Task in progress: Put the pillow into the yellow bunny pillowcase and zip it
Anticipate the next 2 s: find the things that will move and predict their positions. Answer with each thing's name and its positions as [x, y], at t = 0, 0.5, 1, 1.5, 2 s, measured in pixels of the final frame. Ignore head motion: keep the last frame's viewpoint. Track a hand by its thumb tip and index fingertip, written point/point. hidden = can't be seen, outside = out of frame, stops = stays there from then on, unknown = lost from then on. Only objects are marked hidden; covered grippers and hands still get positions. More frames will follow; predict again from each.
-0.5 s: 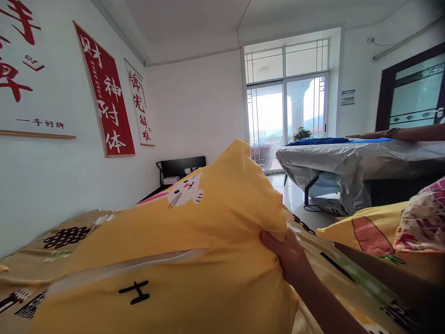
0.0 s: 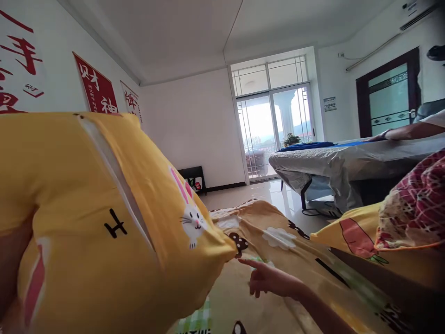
yellow bunny pillowcase: [136, 260] [111, 248] [172, 254] [188, 294] [189, 283]
white pillow: [115, 293] [112, 298] [185, 305] [192, 303] [198, 293]
right hand: [249, 288]/[236, 265] [249, 281]/[243, 240] [257, 280]/[243, 273] unknown

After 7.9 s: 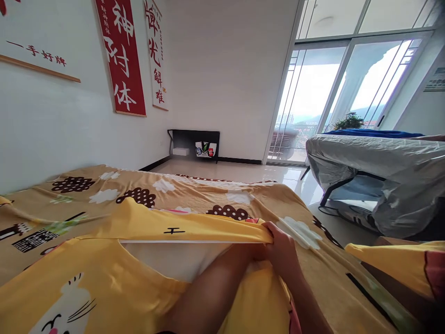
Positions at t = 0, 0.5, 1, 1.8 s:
yellow bunny pillowcase: [143, 283] [140, 280] [142, 284] [191, 249]
right hand: [268, 245]/[257, 230] [269, 244]/[258, 231] [264, 245]/[257, 242] [273, 216]/[271, 217]

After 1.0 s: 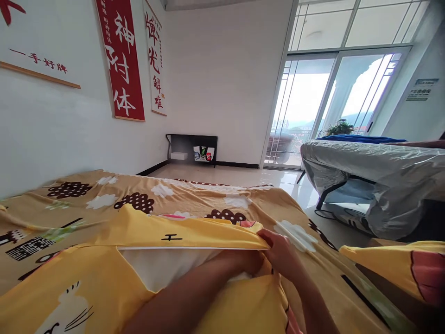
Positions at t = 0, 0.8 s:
yellow bunny pillowcase: [143, 289] [190, 253]
right hand: [262, 248]/[255, 245] [270, 219]/[268, 220]

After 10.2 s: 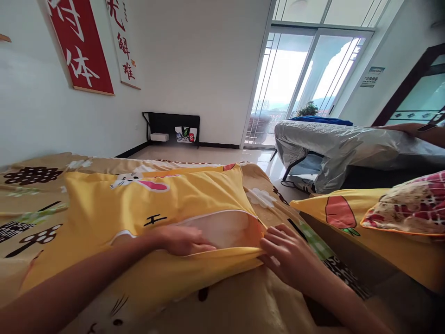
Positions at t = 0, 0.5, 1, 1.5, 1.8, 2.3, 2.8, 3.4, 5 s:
yellow bunny pillowcase: [153, 223] [164, 237] [189, 244] [188, 244] [195, 226] [191, 212] [193, 207] stops
white pillow: hidden [160, 192] [168, 213] [167, 210] hidden hidden hidden hidden hidden
right hand: [259, 248]/[267, 257] [220, 191]/[229, 197] [246, 219]/[250, 220] [250, 213]/[256, 222] [267, 176]/[265, 180] [235, 194]/[236, 202] [243, 191]/[242, 192] [228, 203]/[227, 195] [237, 195]/[239, 199]

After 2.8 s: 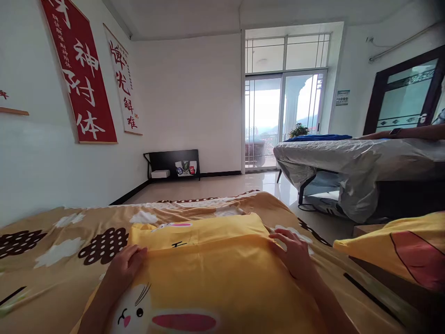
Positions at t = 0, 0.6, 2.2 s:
left hand: [146, 250]/[143, 258] [154, 253]/[147, 264] [139, 264]/[134, 269]
right hand: [268, 239]/[267, 239] [254, 264]/[248, 246] [262, 246]/[266, 252]

